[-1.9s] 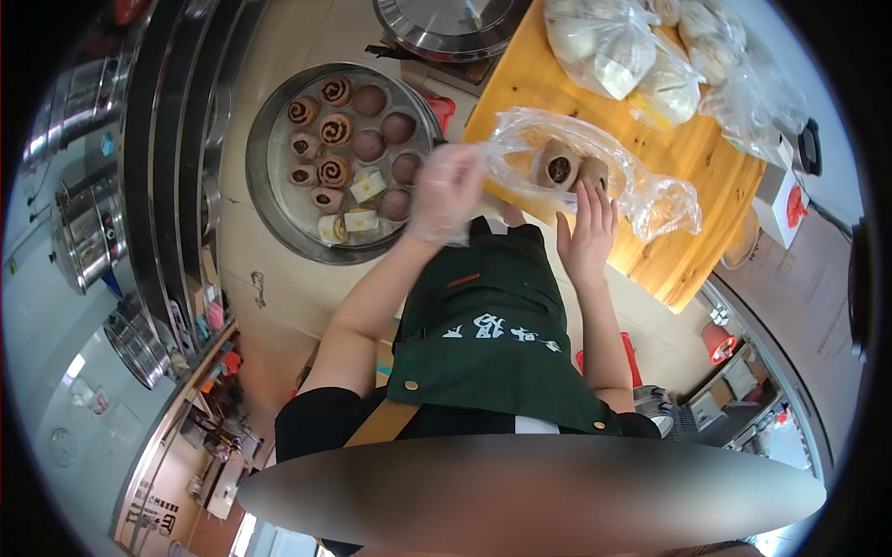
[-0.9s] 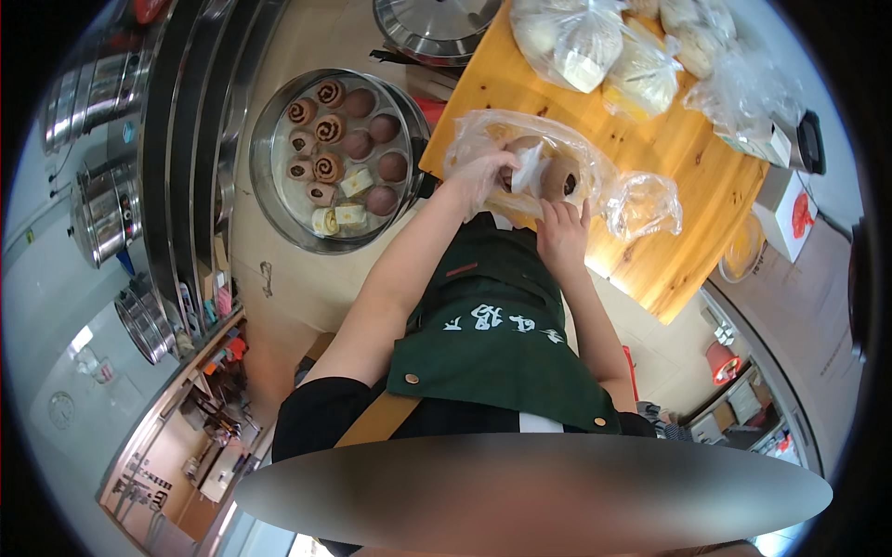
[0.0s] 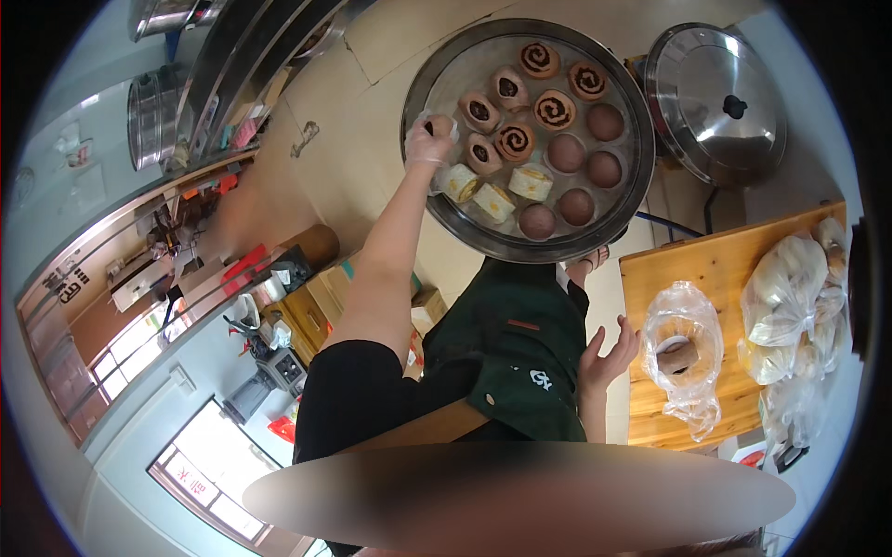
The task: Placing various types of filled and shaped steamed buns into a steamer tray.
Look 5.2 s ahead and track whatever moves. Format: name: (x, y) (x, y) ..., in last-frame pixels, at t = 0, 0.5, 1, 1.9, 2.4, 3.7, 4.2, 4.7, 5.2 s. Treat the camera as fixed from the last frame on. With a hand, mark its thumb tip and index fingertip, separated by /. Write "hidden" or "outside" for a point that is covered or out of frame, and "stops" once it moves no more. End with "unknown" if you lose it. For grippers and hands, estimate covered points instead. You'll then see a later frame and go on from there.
brown bun with dark filling: (677, 358) (677, 358) (677, 358) (661, 326) (652, 300) (664, 327) (639, 295) (661, 314) (679, 330)
white paper bun liner: hidden hidden hidden hidden hidden (659, 357) (651, 325) (652, 332) (671, 354)
left hand: (456, 137)/(432, 118) (455, 143)/(434, 133) (677, 358)/(687, 349) (666, 340)/(671, 311) (656, 305)/(656, 282) (654, 364)/(676, 315) (644, 315)/(648, 282) (664, 355)/(676, 308) (677, 366)/(690, 320)
right hand: (606, 329)/(625, 319) (607, 338)/(628, 329) (654, 379)/(658, 386) (655, 354)/(655, 342) (652, 372)/(653, 365) (683, 350)/(672, 316) (675, 333)/(664, 306) (676, 331)/(666, 306) (690, 343)/(683, 314)

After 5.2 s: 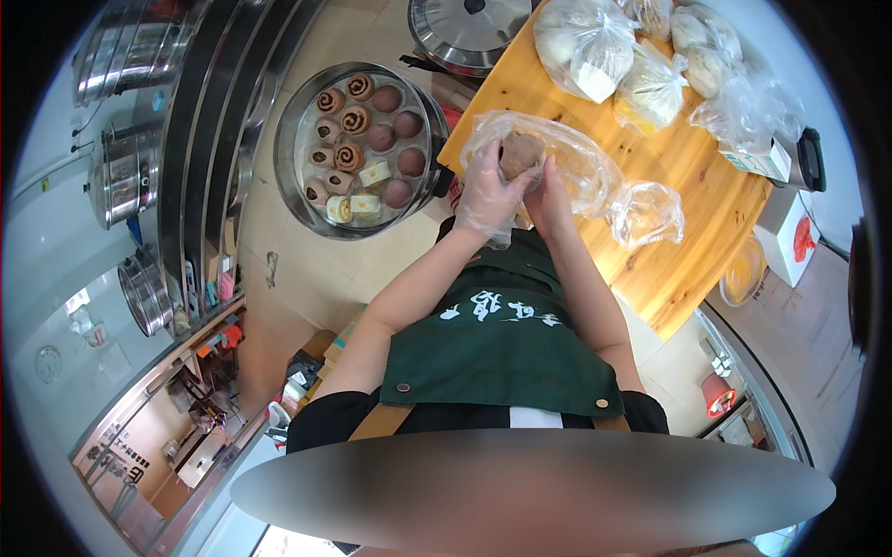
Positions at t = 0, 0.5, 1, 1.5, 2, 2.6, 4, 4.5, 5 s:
brown bun with dark filling: (521, 156) (497, 173) (418, 178) (348, 174) (306, 150) (309, 134) stops
left hand: (536, 176)/(503, 136) (487, 184)/(480, 146) (441, 194)/(433, 163) (383, 184)/(351, 169) (329, 153)/(317, 148) (326, 145)/(308, 133) (309, 161)/(306, 161) (330, 175)/(330, 179) (497, 149)/(488, 126)
right hand: (545, 157)/(522, 147) (510, 182)/(503, 159) (442, 187)/(442, 172) (371, 163)/(370, 172) (345, 148)/(353, 154) unknown

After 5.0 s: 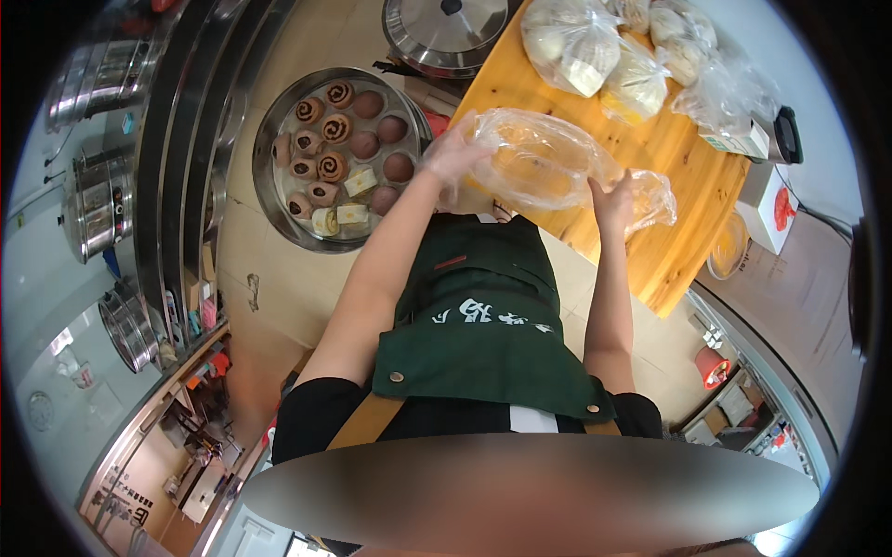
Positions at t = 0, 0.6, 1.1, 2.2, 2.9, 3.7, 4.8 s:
large clear plastic bag: (537, 159) (539, 110) (539, 162) (533, 158) (529, 157) (525, 156) (757, 89)
small clear plastic bag: (648, 199) (648, 199) (648, 199) (709, 199) (605, 186) (560, 170) (768, 97)
left hand: (490, 149)/(478, 126) (456, 139)/(443, 120) (492, 182)/(469, 132) (625, 164)/(625, 161) (454, 135)/(421, 132) (487, 189)/(463, 156) (511, 199)/(508, 200)
right hand: (599, 176)/(630, 172) (610, 195)/(613, 187) (656, 203)/(669, 203) (699, 257)/(699, 254) (594, 176)/(642, 193) (565, 169)/(575, 164) (758, 93)/(774, 99)

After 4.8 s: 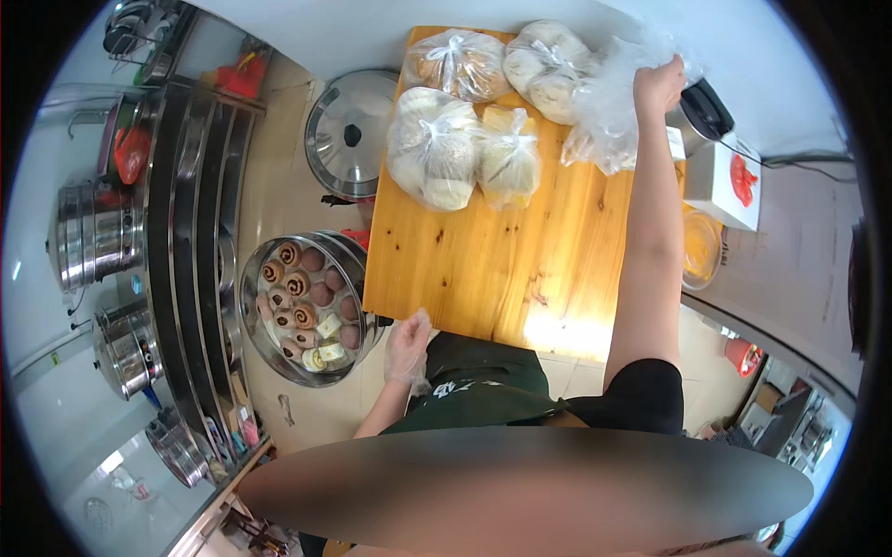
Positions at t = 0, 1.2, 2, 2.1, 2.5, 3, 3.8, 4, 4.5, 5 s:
large clear plastic bag: (644, 67) (615, 93) stops
small clear plastic bag: (661, 67) (621, 87) stops
large plastic bag of white buns: (433, 148) (433, 148) (433, 148) (433, 148) (433, 148) (433, 148) (434, 148) (434, 147) (438, 144) (417, 193)
left hand: (429, 325)/(431, 323) (423, 374)/(420, 372) (389, 354)/(387, 348) (394, 355)/(392, 349) (397, 362)/(395, 359) (417, 381)/(417, 382) (413, 371)/(412, 368) stops
right hand: (649, 69)/(670, 63) (603, 66)/(618, 56) (547, 136)/(556, 135) (540, 132)/(551, 132) (524, 85)/(528, 84) (465, 48)/(462, 25) (457, 123)/(456, 116) (467, 108)/(460, 106) (432, 120)/(451, 115) (430, 168)/(446, 165)

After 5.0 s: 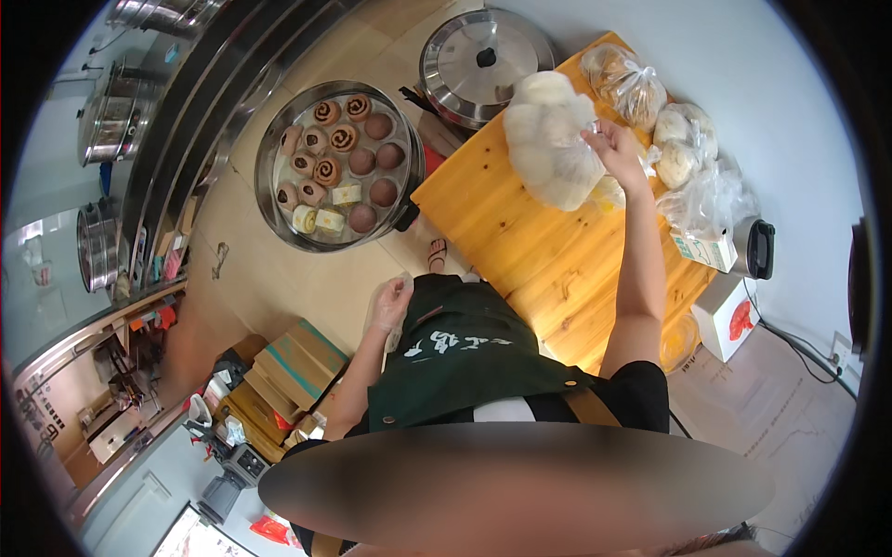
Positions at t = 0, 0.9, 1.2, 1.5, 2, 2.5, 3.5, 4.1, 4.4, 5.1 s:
large plastic bag of white buns: (555, 141) (522, 207) (524, 208) (527, 209) (530, 208) (530, 209) (532, 207) (535, 211) (530, 209) (538, 210)
left hand: (411, 286)/(408, 281) (522, 213)/(529, 198) (524, 212)/(530, 199) (520, 208)/(525, 203) (493, 201)/(497, 197) (508, 217)/(495, 205) (495, 169)/(494, 171) (475, 175)/(481, 176) (469, 164)/(479, 160) (500, 187)/(491, 172)
right hand: (584, 134)/(592, 142) (547, 201)/(563, 188) (545, 187)/(561, 180) (569, 186)/(573, 176) (552, 216)/(555, 207) (567, 209)/(575, 204) (575, 230)/(587, 231) (601, 238)/(591, 228) (586, 242)/(585, 240) (594, 224)/(585, 225)

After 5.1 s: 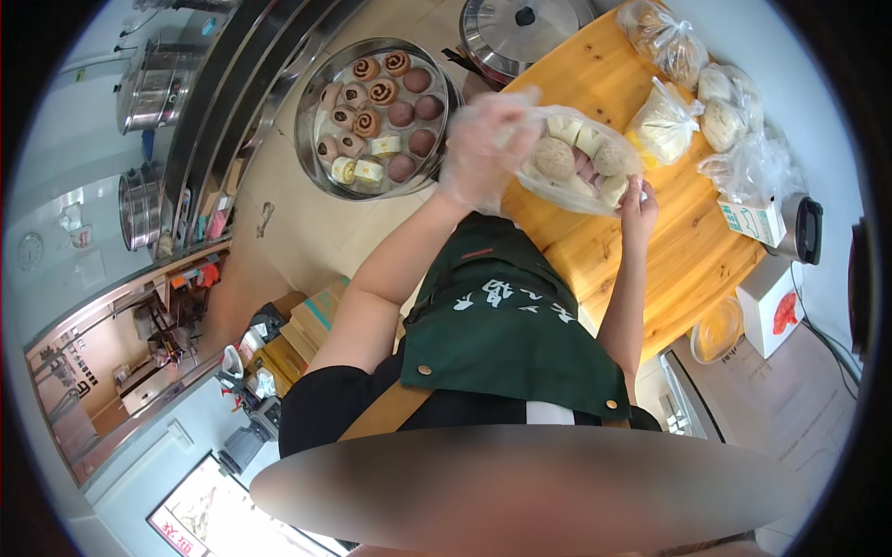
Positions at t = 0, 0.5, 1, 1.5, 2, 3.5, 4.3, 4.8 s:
round speckled beige bun: (555, 157) (553, 152) (559, 157) (565, 156) (566, 155) (542, 191) (404, 181) (338, 156)
left hand: (523, 122)/(513, 106) (572, 172)/(552, 149) (571, 178)/(556, 159) (575, 179)/(551, 155) (582, 180)/(557, 147) (549, 218)/(527, 171) (426, 198)/(375, 162) (350, 175)/(320, 153)
right hand: (633, 176)/(624, 178) (629, 186)/(622, 189) (629, 199)/(627, 197) (640, 210)/(648, 202) (634, 212)/(646, 204) (575, 168)/(580, 159) (431, 160)/(431, 165) (344, 160)/(354, 148)

